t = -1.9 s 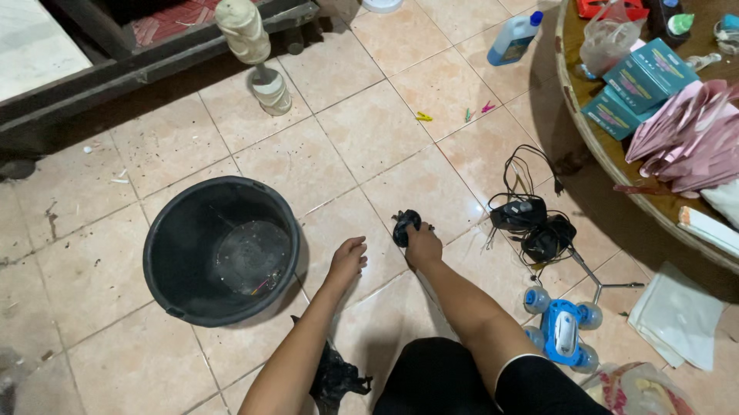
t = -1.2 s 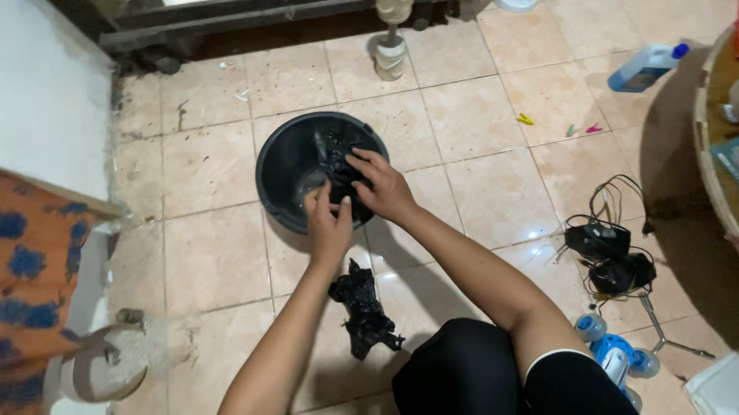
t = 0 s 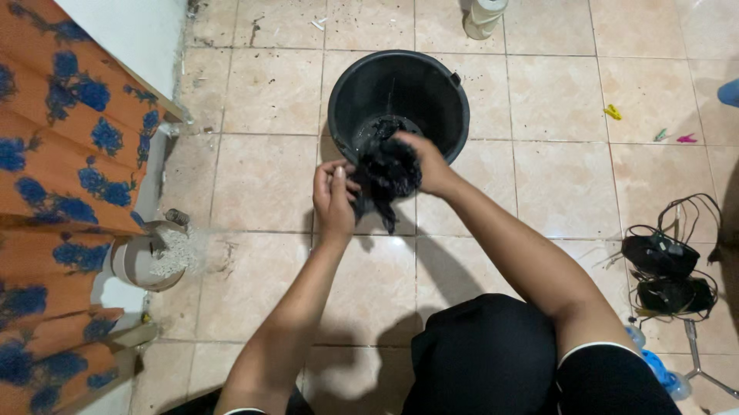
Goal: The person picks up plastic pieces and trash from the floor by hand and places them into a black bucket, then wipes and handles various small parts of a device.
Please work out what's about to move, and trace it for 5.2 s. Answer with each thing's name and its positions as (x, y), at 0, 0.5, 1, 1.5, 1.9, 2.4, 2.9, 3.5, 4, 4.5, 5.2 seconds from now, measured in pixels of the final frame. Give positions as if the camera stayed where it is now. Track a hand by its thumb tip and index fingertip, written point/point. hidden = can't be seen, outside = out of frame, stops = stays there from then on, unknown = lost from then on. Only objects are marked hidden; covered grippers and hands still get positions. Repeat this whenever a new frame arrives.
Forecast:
long crumpled black plastic bag: (386, 173) (400, 157) stops
beige plastic bowl: (151, 258) (151, 258) (151, 258) (166, 257) (165, 260) (266, 212) (342, 212) (358, 194) (345, 187) (334, 124) (388, 96)
small flat metal piece: hidden hidden hidden hidden hidden (282, 220) (353, 210) (373, 183) (366, 168) (402, 93) hidden
left hand: (339, 171)/(347, 169) (289, 164)/(287, 157) (172, 217)/(171, 206) (159, 246)/(153, 228) (139, 251)/(133, 238) (244, 196)/(243, 186) (323, 193)/(321, 188) (330, 179)/(314, 163) (317, 177)/(309, 186) (313, 118)/(311, 132) (376, 140)/(373, 88)
right hand: (385, 168)/(385, 151) (399, 133)/(391, 116) (301, 210)/(285, 201) (255, 270)/(247, 260) (263, 263)/(258, 252) (293, 213)/(286, 209) (361, 204)/(364, 204) (374, 177)/(378, 172) (361, 162)/(361, 155) (413, 99)/(416, 95) (448, 91)/(455, 77)

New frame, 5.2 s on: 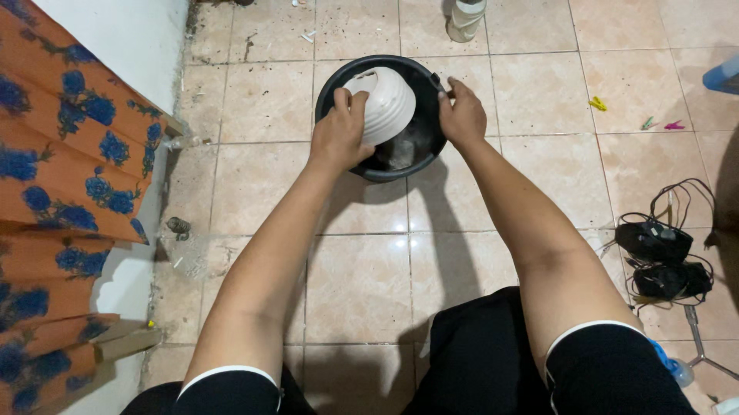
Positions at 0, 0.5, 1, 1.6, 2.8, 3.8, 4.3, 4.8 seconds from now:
beige plastic bowl: (380, 105) (366, 116) (360, 117) (345, 100) (272, 171) stops
metal coil spring: (178, 226) (178, 226) (178, 226) (178, 226) (177, 226) (218, 180) (238, 156) (358, 136)
left hand: (369, 149)/(363, 96) (361, 152)/(359, 111) (357, 158)/(349, 116) (340, 127)/(304, 95) (179, 217)/(175, 209) (167, 215)/(170, 204) (244, 172)/(233, 156) (356, 153)/(347, 140)
right hand: (440, 97)/(447, 82) (418, 83)/(438, 71) (431, 78)/(452, 68) (423, 71)/(429, 56) (307, 228)/(308, 233) (276, 246)/(282, 232) (312, 212)/(312, 202) (368, 157)/(364, 151)

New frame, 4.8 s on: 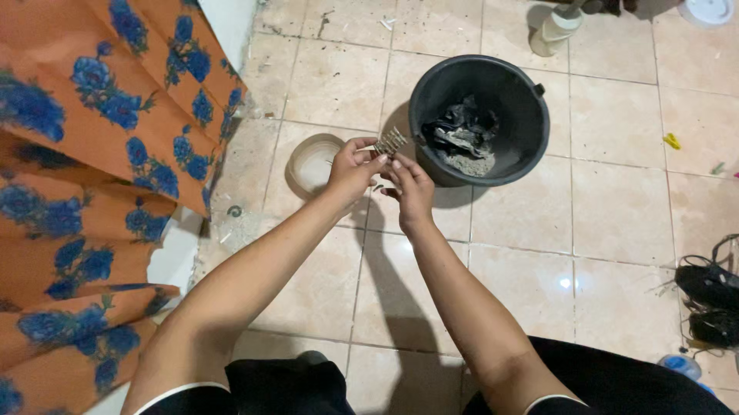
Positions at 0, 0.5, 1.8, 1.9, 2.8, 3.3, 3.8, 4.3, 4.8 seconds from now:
black plastic bucket: (479, 121) (479, 121) (479, 121) (479, 121) (479, 121) (479, 121) (479, 121) (479, 121) (431, 115)
metal coil spring: (390, 143) (448, 141) hidden hidden hidden hidden hidden hidden hidden
small metal ring: (234, 211) (234, 211) hidden hidden (291, 222) (310, 220) (330, 219) (408, 151) (518, 55)
small thin black strip: hidden hidden (338, 190) (338, 190) (338, 188) (350, 226) (354, 218) hidden hidden
left hand: (383, 158)/(375, 142) (409, 168)/(412, 151) (206, 198)/(207, 189) (214, 200)/(206, 190) (295, 236)/(304, 229) (308, 241)/(310, 241) (340, 228)/(335, 217) (394, 144)/(391, 122) (374, 131)/(349, 117)
right hand: (396, 163)/(392, 155) (451, 141)/(438, 141) (279, 248)/(279, 232) (277, 253)/(277, 237) (344, 209)/(342, 198) (356, 237)/(355, 234) (360, 226)/(357, 222) (424, 152)/(427, 144) (480, 128)/(503, 92)

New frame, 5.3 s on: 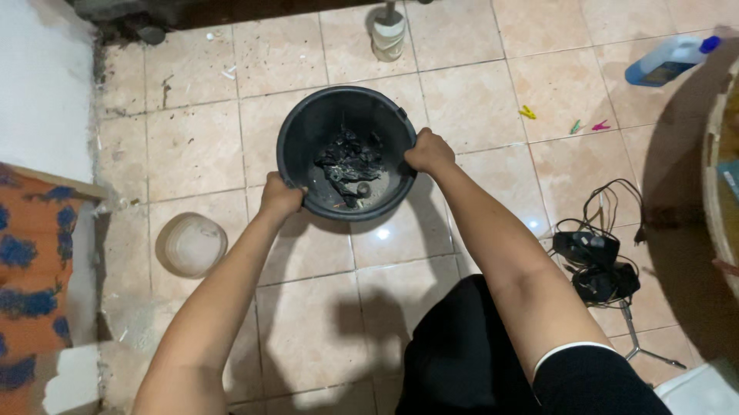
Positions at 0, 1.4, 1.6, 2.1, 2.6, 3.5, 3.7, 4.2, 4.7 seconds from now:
black plastic bucket: (346, 153) (413, 106) (426, 111) (460, 175) (444, 237) (443, 251) (432, 314) outside outside
left hand: (303, 189)/(301, 187) (362, 112)/(351, 109) (379, 109)/(371, 106) (444, 144)/(445, 144) (454, 211)/(478, 200) (459, 216)/(469, 203) (451, 265)/(471, 255) outside outside
right hand: (411, 154)/(424, 142) (451, 139)/(473, 140) (457, 153)/(477, 157) (449, 233)/(463, 252) (408, 282)/(407, 311) (404, 296)/(408, 324) (395, 370)/(403, 406) outside outside

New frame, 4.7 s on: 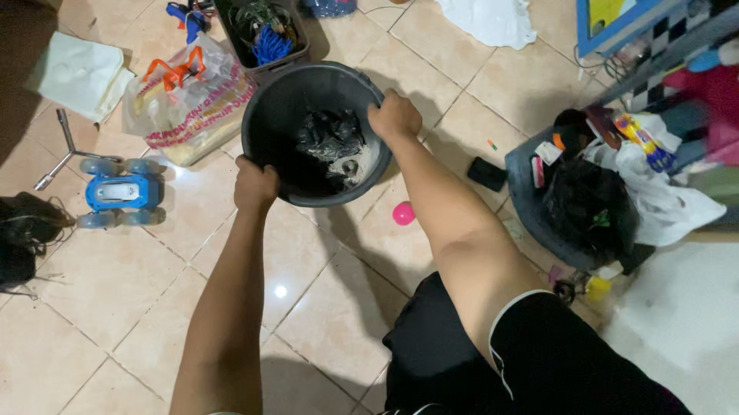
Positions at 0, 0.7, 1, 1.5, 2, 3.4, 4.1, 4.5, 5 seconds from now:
black plastic bucket: (318, 134) (315, 133) (313, 133) (240, 163) (201, 165) stops
pink plastic ball: (404, 213) (404, 213) (404, 213) (404, 213) (404, 213) (404, 213) (404, 213) (404, 213) (377, 219)
blue-grey plastic chair: (554, 213) (554, 213) (554, 213) (554, 213) (554, 213) (531, 200) (519, 202) (507, 199) (477, 194)
left hand: (269, 164)/(244, 158) (270, 166)/(249, 163) (261, 163)/(246, 163) (197, 202)/(175, 206) (156, 223)/(180, 225) (435, 205)/(433, 194) (409, 209)/(406, 197) (399, 212)/(396, 199) (388, 212)/(389, 196)
right hand: (371, 107)/(386, 102) (369, 104)/(383, 98) (370, 110)/(389, 95) (302, 141)/(323, 117) (304, 155)/(314, 137) (555, 250)/(604, 246) (546, 254)/(583, 255) (527, 253)/(557, 244) (506, 252)/(549, 240)

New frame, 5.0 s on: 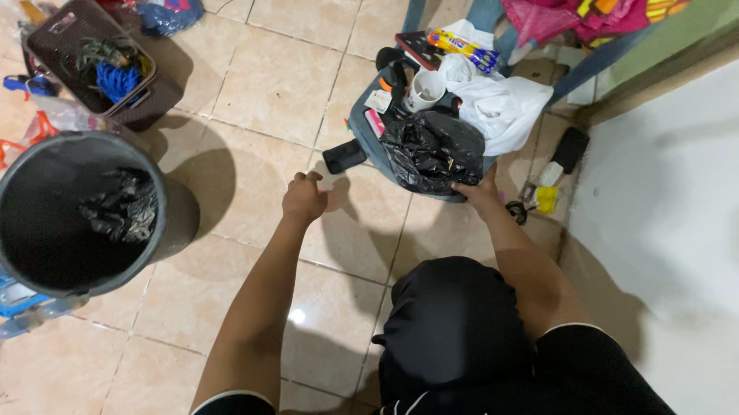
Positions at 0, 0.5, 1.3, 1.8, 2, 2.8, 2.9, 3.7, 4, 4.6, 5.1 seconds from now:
pink plastic ball: (309, 213) (291, 220) (300, 243) (341, 179) (345, 170) (352, 171) (351, 178) hidden hidden hidden hidden
filled black plastic bag: (432, 150) (432, 150) (432, 150) (432, 150) (330, 171) (349, 166) (346, 172) (98, 232) (135, 223) stops
blue-grey plastic chair: (411, 141) (349, 150) (308, 166) (317, 169) stops
left hand: (321, 194)/(318, 178) (303, 225)/(280, 212) (297, 241)/(296, 234) (335, 205)/(332, 188) (329, 212)/(322, 195) (297, 201)/(287, 185) (299, 204)/(297, 189) (49, 287)/(41, 281) (75, 292)/(57, 284) (233, 258)/(225, 254) (295, 258)/(287, 244)
right hand: (453, 186)/(491, 158) (405, 177)/(435, 131) (370, 170)/(378, 136) (343, 196)/(329, 167) (346, 189)/(339, 156) (385, 177)/(397, 142) (378, 170)/(383, 159) (81, 283)/(39, 246) (208, 203)/(199, 193) (319, 158)/(307, 152) (324, 169)/(304, 162)

